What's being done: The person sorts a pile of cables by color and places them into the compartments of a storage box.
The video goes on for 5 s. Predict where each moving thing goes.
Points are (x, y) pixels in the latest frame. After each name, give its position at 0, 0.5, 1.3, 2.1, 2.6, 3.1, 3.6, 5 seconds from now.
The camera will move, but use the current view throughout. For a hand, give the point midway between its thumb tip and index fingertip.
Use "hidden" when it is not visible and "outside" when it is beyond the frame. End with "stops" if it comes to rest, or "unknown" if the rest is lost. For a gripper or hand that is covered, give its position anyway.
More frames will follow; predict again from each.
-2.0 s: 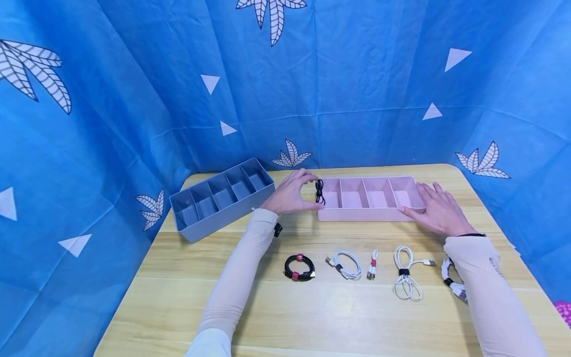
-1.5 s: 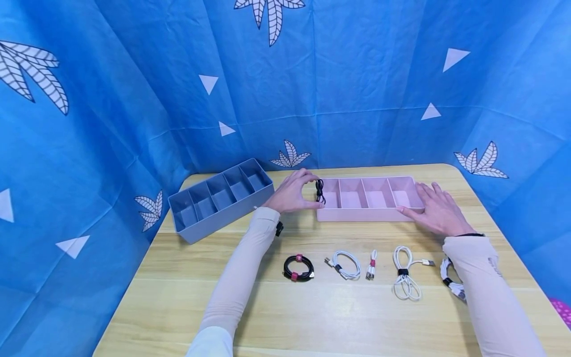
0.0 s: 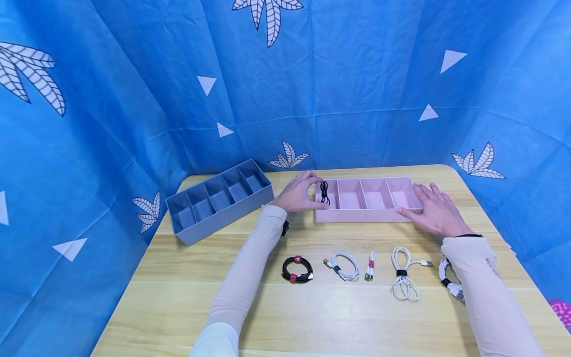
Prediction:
small black bundled cable: (325, 192) (326, 192) (329, 204) stops
left hand: (323, 194) (324, 193) (322, 195) (318, 197) (313, 201) (306, 207) (299, 216) (293, 249)

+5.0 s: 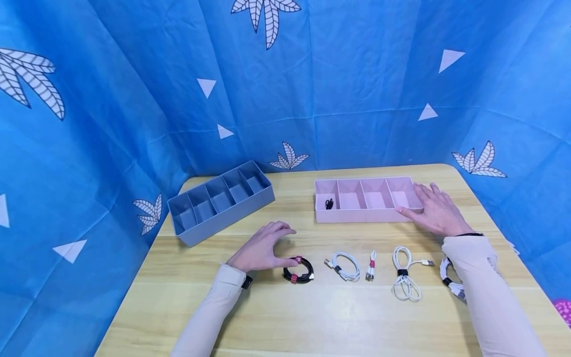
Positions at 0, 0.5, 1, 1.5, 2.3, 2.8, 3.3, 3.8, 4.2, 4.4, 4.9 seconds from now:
black coiled cable with red ties: (299, 270) (299, 270) (299, 270) (299, 270) (298, 269) (298, 269) (298, 268) (297, 264) (297, 260) (296, 257) (297, 249)
left hand: (294, 249) (293, 259) (295, 265) (295, 270) (296, 273) (296, 271) (296, 271) (295, 266) (294, 262) (294, 260) (295, 252)

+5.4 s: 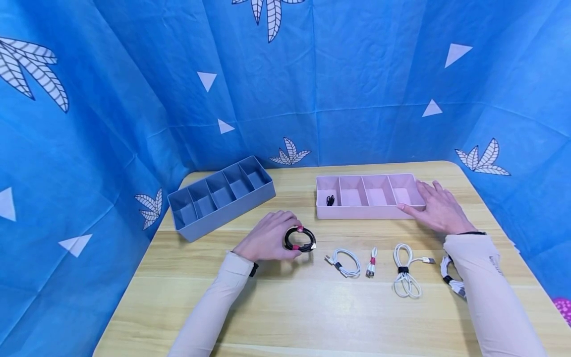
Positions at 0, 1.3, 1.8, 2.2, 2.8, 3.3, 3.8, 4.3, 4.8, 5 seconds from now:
black coiled cable with red ties: (301, 239) (308, 226) (311, 222) (312, 219) (317, 213) (321, 209) (324, 206) (328, 202) (334, 198) (336, 197)
left hand: (297, 242) (306, 229) (309, 224) (310, 221) (314, 215) (319, 211) (322, 207) (326, 204) (333, 199) (334, 198)

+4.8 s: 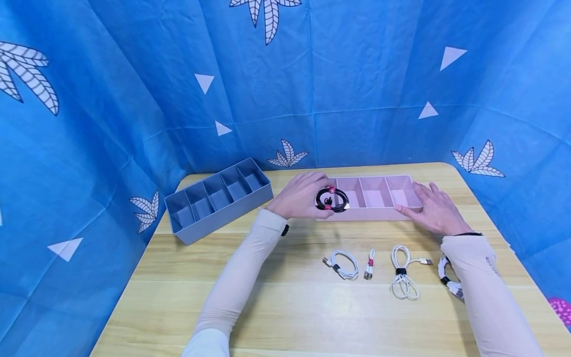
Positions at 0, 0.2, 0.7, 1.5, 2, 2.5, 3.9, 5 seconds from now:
black coiled cable with red ties: (332, 199) (334, 198) (338, 196) (343, 194) (346, 192) (348, 190) (353, 191) (354, 191)
left hand: (331, 200) (332, 199) (336, 197) (340, 194) (343, 192) (345, 191) (349, 191) (351, 192)

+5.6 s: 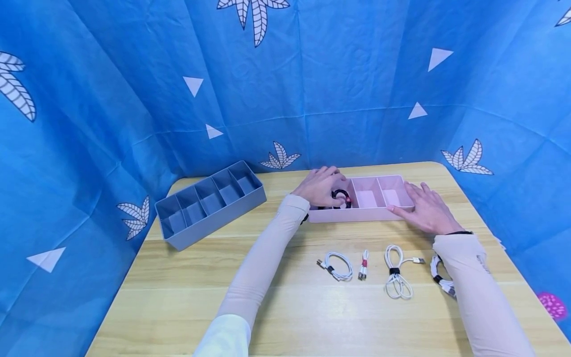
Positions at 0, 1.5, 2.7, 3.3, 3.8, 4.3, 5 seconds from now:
left hand: (342, 191) (314, 192) (239, 197) (183, 202) (155, 212) (145, 223) (153, 225)

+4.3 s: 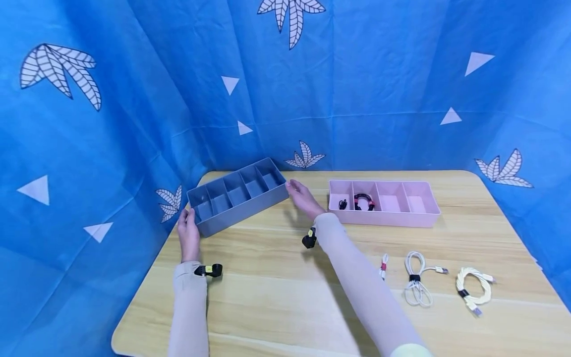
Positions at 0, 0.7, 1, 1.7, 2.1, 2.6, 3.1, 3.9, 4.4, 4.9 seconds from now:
blue-gray five-compartment storage box: (238, 197) (238, 198) (239, 198) (240, 198) (242, 200) (247, 200) (254, 201) (263, 203) (269, 202) (273, 200)
left hand: (180, 209) (186, 211) (186, 210) (186, 211) (187, 211) (191, 209) (197, 208) (208, 205) (215, 201) (219, 198)

